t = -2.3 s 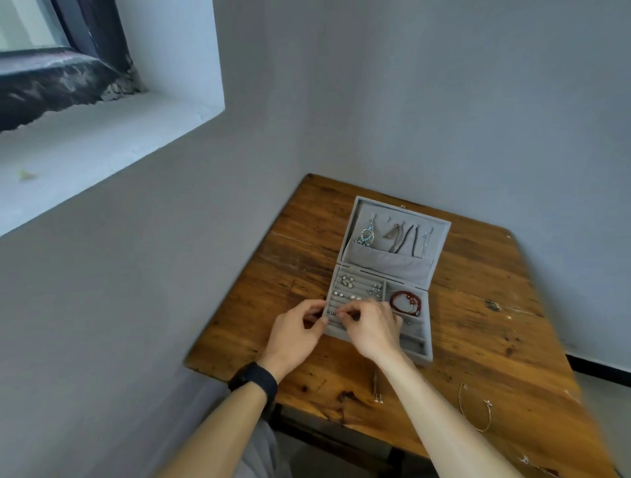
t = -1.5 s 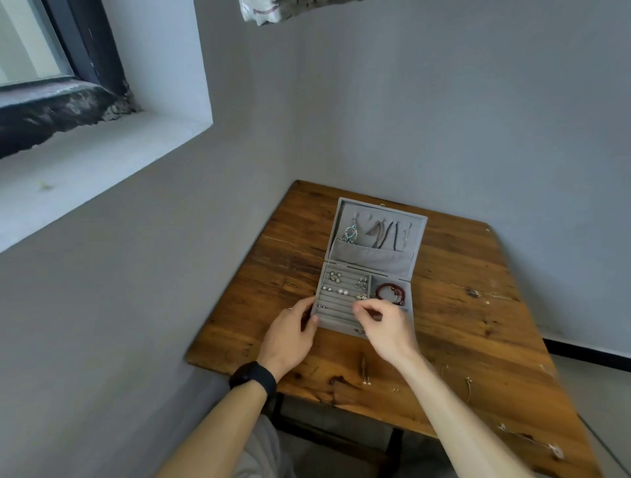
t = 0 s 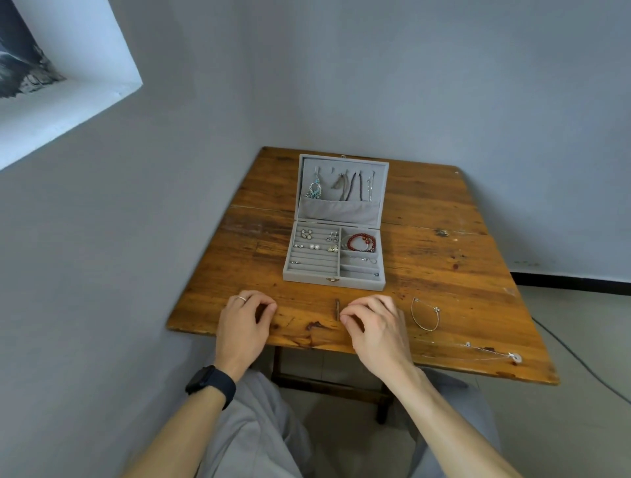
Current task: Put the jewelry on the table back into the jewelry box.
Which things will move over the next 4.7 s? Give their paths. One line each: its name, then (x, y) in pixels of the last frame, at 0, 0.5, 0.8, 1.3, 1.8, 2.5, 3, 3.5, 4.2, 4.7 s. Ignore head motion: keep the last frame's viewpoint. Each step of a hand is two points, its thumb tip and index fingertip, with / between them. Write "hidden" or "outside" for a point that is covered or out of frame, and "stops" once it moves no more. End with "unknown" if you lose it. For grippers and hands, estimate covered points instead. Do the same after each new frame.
silver pendant necklace: (488, 352) (488, 352) (488, 352) (488, 352) (488, 352) (488, 352) (488, 352) (488, 352) (468, 348) (478, 324)
left hand: (271, 305)/(271, 305) (271, 305)/(273, 304) (271, 305)/(272, 303) (282, 280)/(283, 278) (327, 261)/(326, 265) (330, 262)/(324, 261) (332, 257)/(330, 261) (413, 368)/(413, 339) (392, 304)/(392, 308) (397, 272)/(405, 270)
right hand: (345, 317)/(343, 315) (335, 262)/(333, 263) (333, 262)/(332, 259) (360, 276)/(364, 265) (361, 292)/(371, 268) (361, 295)/(371, 269) (422, 304)/(422, 283) (510, 373)/(517, 350) (546, 395)/(537, 385) (551, 385)/(541, 366)

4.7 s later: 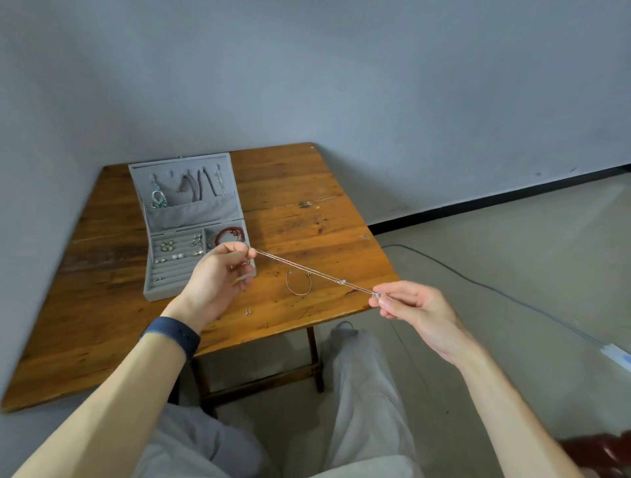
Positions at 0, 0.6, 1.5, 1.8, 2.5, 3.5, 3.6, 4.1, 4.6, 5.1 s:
silver pendant necklace: (317, 274) (325, 203) (300, 184) (305, 179) stops
small silver stud earring: (246, 311) (246, 311) (246, 311) (246, 311) (246, 311) (242, 310) (242, 301) (306, 210) (327, 184) hidden
small silver stud earring: (250, 310) (250, 310) (250, 310) (250, 310) (250, 310) (260, 307) (275, 300) (339, 204) (333, 183) (333, 183)
left hand: (246, 253)/(248, 250) (273, 185)/(272, 185) (261, 181)/(253, 178) (270, 177)/(264, 173) (239, 315)/(244, 305) (239, 308)/(240, 306) (240, 300)/(241, 299) (305, 206)/(305, 210) (325, 179)/(324, 181) (323, 178)/(323, 180)
right hand: (382, 300)/(374, 289) (369, 208)/(368, 204) (332, 172)/(332, 173) (344, 180)/(342, 176) (273, 321)/(271, 308) (264, 309)/(261, 309) (280, 305)/(275, 304) (341, 207)/(338, 206) (334, 183)/(332, 183) (335, 182)/(335, 179)

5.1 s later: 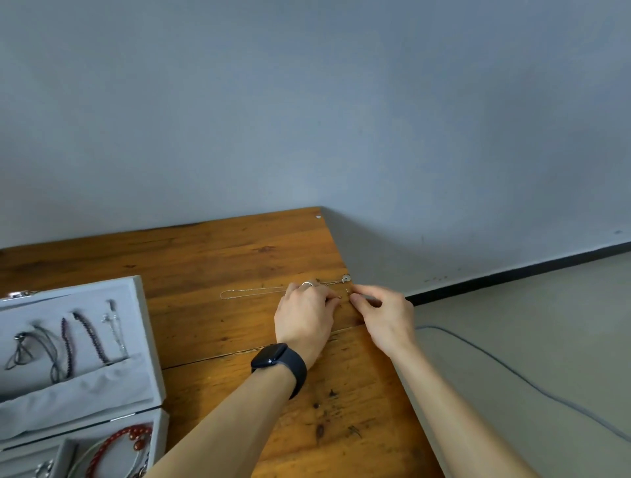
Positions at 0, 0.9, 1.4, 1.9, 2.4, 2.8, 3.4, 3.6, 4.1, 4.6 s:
thin silver bangle: outside outside outside outside (330, 384) (338, 330) (346, 330) stops
left hand: (333, 289)/(333, 288) outside outside outside (292, 383)/(280, 335) (292, 381)/(278, 333) (292, 381)/(277, 333) (293, 382)/(279, 335) (99, 456)/(89, 369) outside
right hand: (353, 293)/(353, 285) outside outside outside (338, 349)/(329, 342) (356, 314)/(349, 312) (364, 316)/(362, 310) (380, 329)/(378, 320) outside (130, 477)/(163, 417)

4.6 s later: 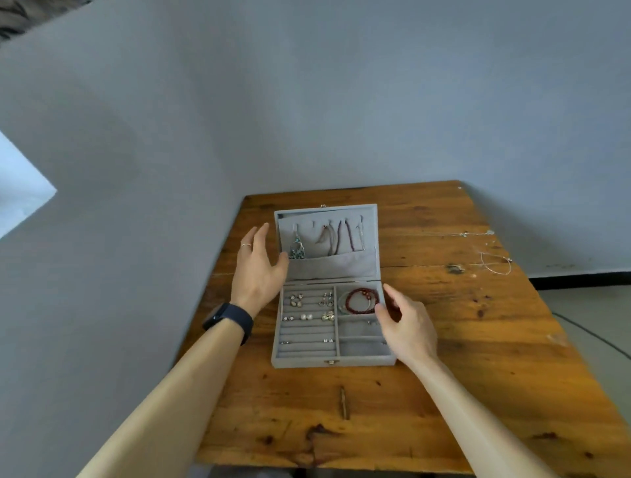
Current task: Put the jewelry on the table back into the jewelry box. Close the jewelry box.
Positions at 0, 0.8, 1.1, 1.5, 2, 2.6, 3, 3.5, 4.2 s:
gray jewelry box: (331, 287) (330, 290) (331, 302) (331, 321) stops
left hand: (286, 250)/(264, 221) (282, 242)/(278, 220) (270, 265)/(274, 235) (259, 321)/(270, 304) (254, 373)/(274, 334) (286, 364)/(281, 336) (286, 363)/(282, 333) (310, 323)/(304, 296) (325, 318)/(318, 288)
right hand: (378, 303)/(386, 283) (379, 306)/(384, 286) (389, 288)/(386, 286) (393, 296)/(389, 299) (385, 335)/(394, 321) (350, 343)/(393, 315) (331, 371)/(391, 319) (325, 366)/(389, 321) (383, 337)/(396, 283)

